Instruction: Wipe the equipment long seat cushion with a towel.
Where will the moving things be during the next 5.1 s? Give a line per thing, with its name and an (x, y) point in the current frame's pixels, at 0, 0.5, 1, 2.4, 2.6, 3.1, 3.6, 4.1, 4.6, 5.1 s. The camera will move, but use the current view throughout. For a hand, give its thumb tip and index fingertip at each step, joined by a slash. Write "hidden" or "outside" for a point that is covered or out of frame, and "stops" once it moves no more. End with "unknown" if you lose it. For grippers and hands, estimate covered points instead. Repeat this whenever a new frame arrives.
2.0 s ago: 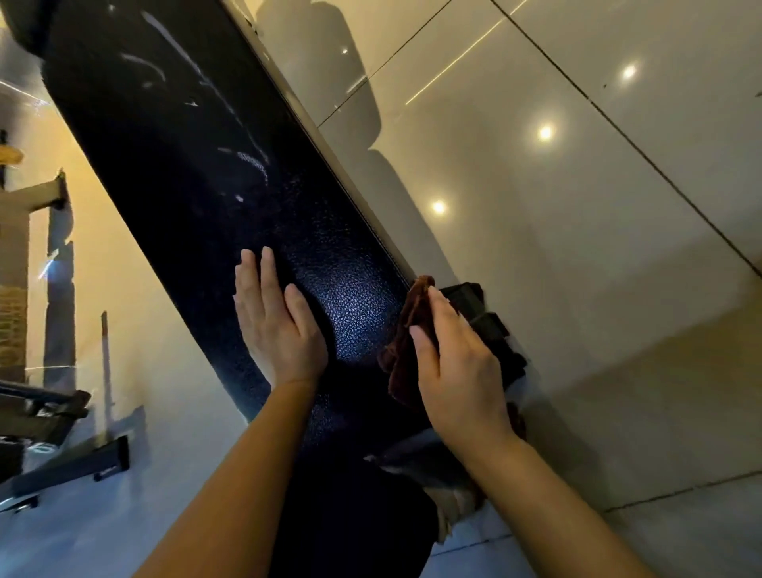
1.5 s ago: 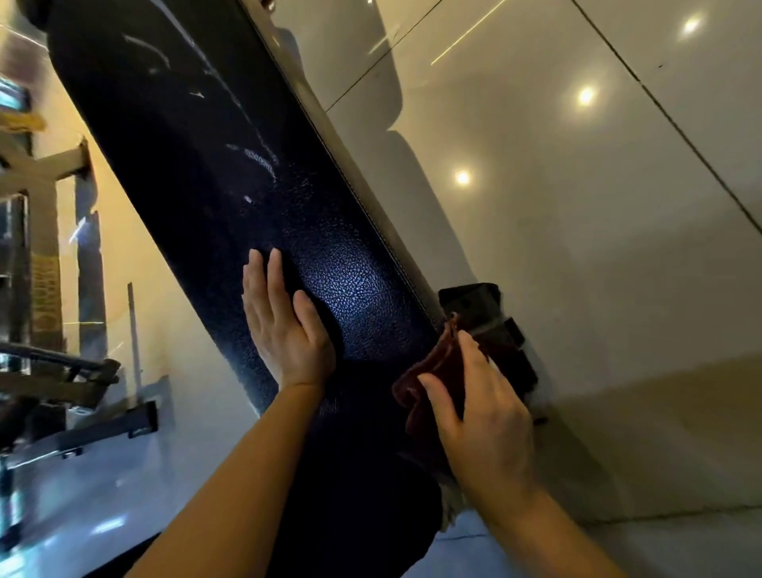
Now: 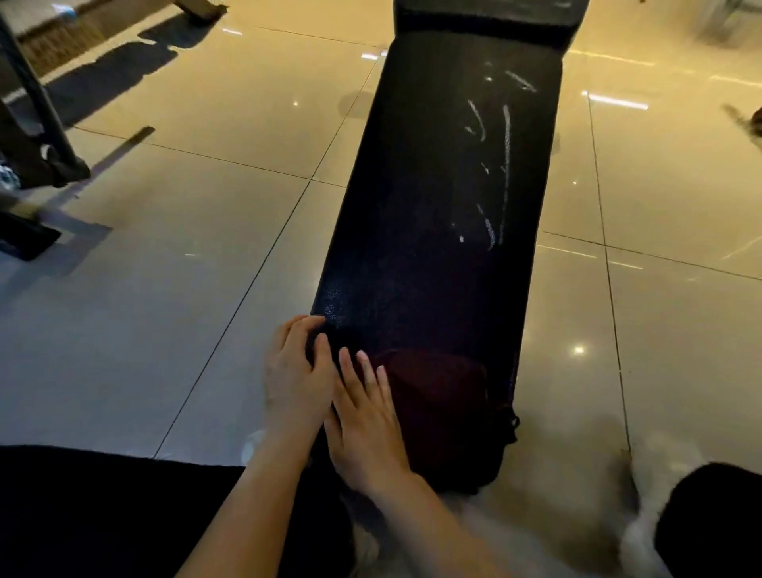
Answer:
dark reddish-brown towel: (429, 411) (410, 411) (436, 420) (501, 171) (503, 164) (489, 255) (482, 267) (451, 320) (462, 264) (478, 122)
left hand: (319, 334)/(322, 317) (399, 354)/(372, 352) (430, 384)/(402, 356) (467, 321)/(421, 323) (460, 324)/(421, 325) (462, 322)/(420, 324) (430, 318)/(422, 314) (355, 296)/(349, 290) (459, 275)/(427, 267) (480, 146)/(451, 114)
right hand: (326, 404)/(328, 358) (442, 378)/(434, 348) (466, 378)/(467, 369) (481, 146)/(479, 107) (476, 143)/(478, 103) (473, 278)/(456, 242) (454, 223)/(433, 189) (463, 259)/(461, 222) (483, 260)/(489, 226) (491, 93)/(506, 60)

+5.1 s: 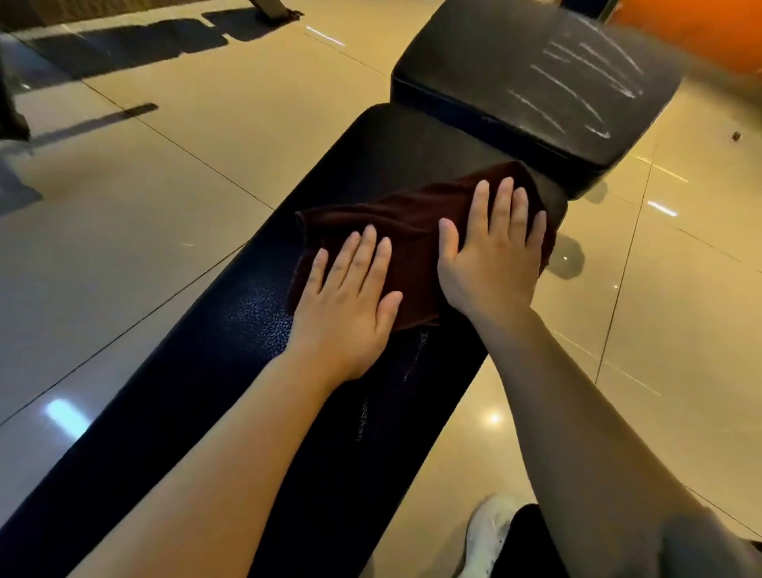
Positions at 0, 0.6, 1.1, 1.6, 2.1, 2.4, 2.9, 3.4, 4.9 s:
dark reddish-brown towel: (419, 250) (349, 410) (433, 275) (428, 248) (316, 439) (300, 468) (260, 372) (456, 272) (425, 356)
left hand: (395, 291)/(382, 230) (340, 488)/(331, 432) (426, 299)/(418, 247) (423, 267)/(411, 217) (307, 494)/(285, 432) (285, 502)/(268, 442) (230, 372)/(214, 309) (446, 271)/(441, 221) (282, 440)/(272, 395)
right hand: (452, 218)/(491, 181) (371, 420)/(396, 365) (463, 232)/(497, 191) (436, 198)/(451, 156) (323, 419)/(360, 356) (299, 459)/(333, 388) (266, 341)/(316, 284) (485, 261)/(532, 228) (323, 386)/(347, 332)

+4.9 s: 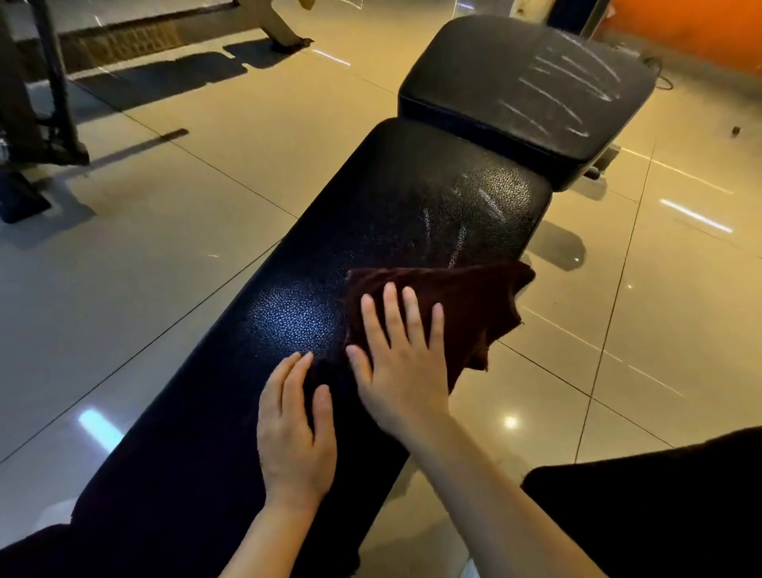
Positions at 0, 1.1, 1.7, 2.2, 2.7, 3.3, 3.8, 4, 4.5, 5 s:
dark reddish-brown towel: (435, 322) (454, 353) (425, 334) (485, 233) (483, 229) (477, 232) (483, 204) (455, 268) (462, 251) (469, 241)
left hand: (322, 384)/(311, 354) (374, 296)/(375, 299) (330, 335)/(319, 301) stops
right hand: (352, 346)/(369, 305) (558, 315)/(556, 317) (364, 363)/(393, 305) (474, 228)/(490, 196) (448, 214)/(470, 183) (448, 244)/(477, 213) (435, 197)/(472, 164) (386, 273)/(406, 233) (406, 258)/(421, 224) (426, 251)/(446, 214)

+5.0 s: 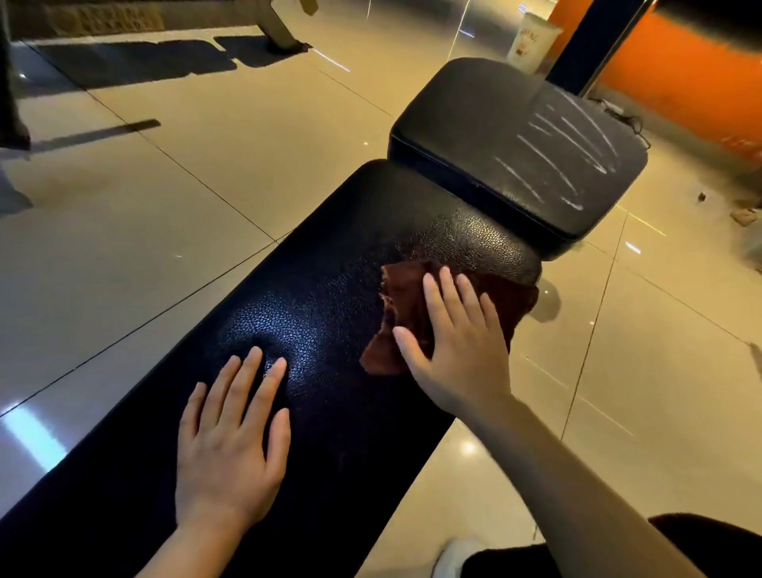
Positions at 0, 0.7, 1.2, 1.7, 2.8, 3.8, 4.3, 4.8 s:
dark reddish-brown towel: (450, 316) (447, 320) (453, 321) (449, 310) (428, 345) (456, 296) (397, 370) (455, 234)
right hand: (401, 324)/(428, 278) (377, 326)/(406, 274) (419, 331)/(452, 286) (424, 311)/(451, 262) (390, 350)/(427, 310) (405, 279)/(440, 244) (330, 360)/(363, 312) (383, 203)/(415, 173)

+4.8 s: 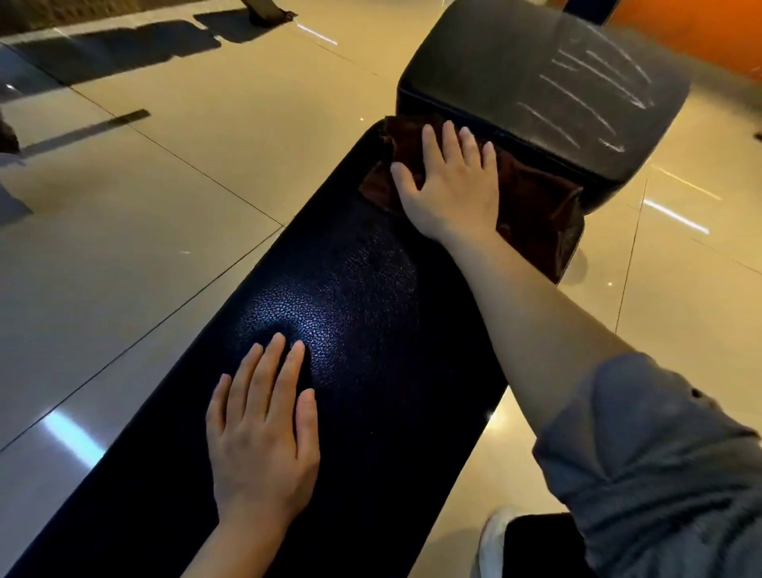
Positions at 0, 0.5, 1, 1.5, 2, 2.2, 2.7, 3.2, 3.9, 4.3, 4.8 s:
dark reddish-brown towel: (482, 193) (410, 402) (501, 212) (476, 230) (488, 290) (479, 307) outside outside outside outside (569, 380)
left hand: (303, 390)/(293, 342) (294, 393)/(285, 345) (298, 387)/(289, 349) (293, 383)/(286, 342) (293, 425)/(286, 379) (316, 479)/(306, 429) outside/(246, 537) (285, 515)/(281, 504) outside outside (501, 463)/(517, 466)
right hand: (399, 165)/(431, 128) (338, 418)/(370, 357) (436, 174)/(476, 141) (380, 204)/(415, 162) (428, 282)/(460, 232) (452, 315)/(487, 269) outside/(310, 521) (444, 478)/(453, 459) (642, 535)/(631, 538) (696, 463)/(701, 464) (608, 298)/(602, 281)

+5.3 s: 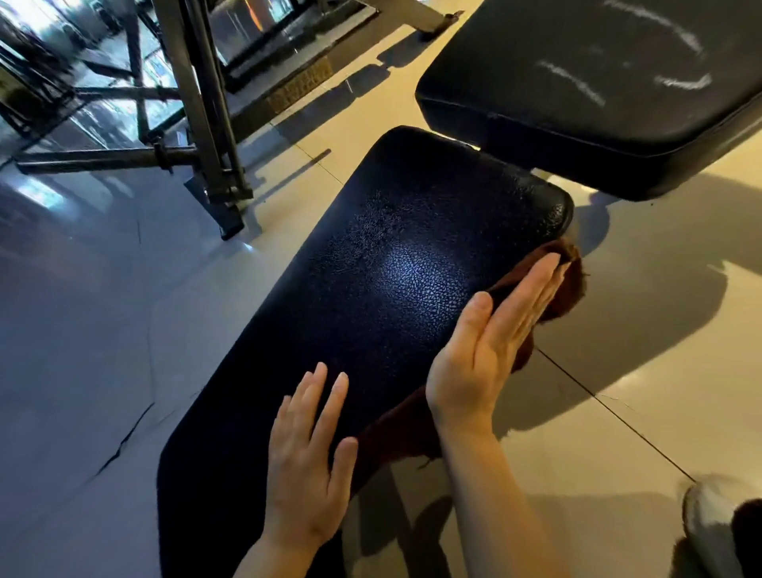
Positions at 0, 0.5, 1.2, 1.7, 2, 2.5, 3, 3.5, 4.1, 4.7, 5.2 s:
dark reddish-brown towel: (488, 340) (521, 307) (516, 354) (526, 345) (531, 340) (541, 331) (411, 473) (548, 316) (554, 317) (454, 413) (534, 329)
left hand: (345, 420)/(338, 366) (330, 415)/(335, 367) (307, 416)/(310, 363) (305, 413)/(308, 362) (308, 406)/(311, 363) (309, 404)/(314, 362) (314, 410)/(313, 358) (312, 409)/(318, 362) (310, 410)/(317, 361) (307, 405)/(309, 364) (309, 406)/(308, 365)
right hand: (484, 298)/(550, 269) (516, 262)/(582, 248) (487, 302)/(549, 277) unknown

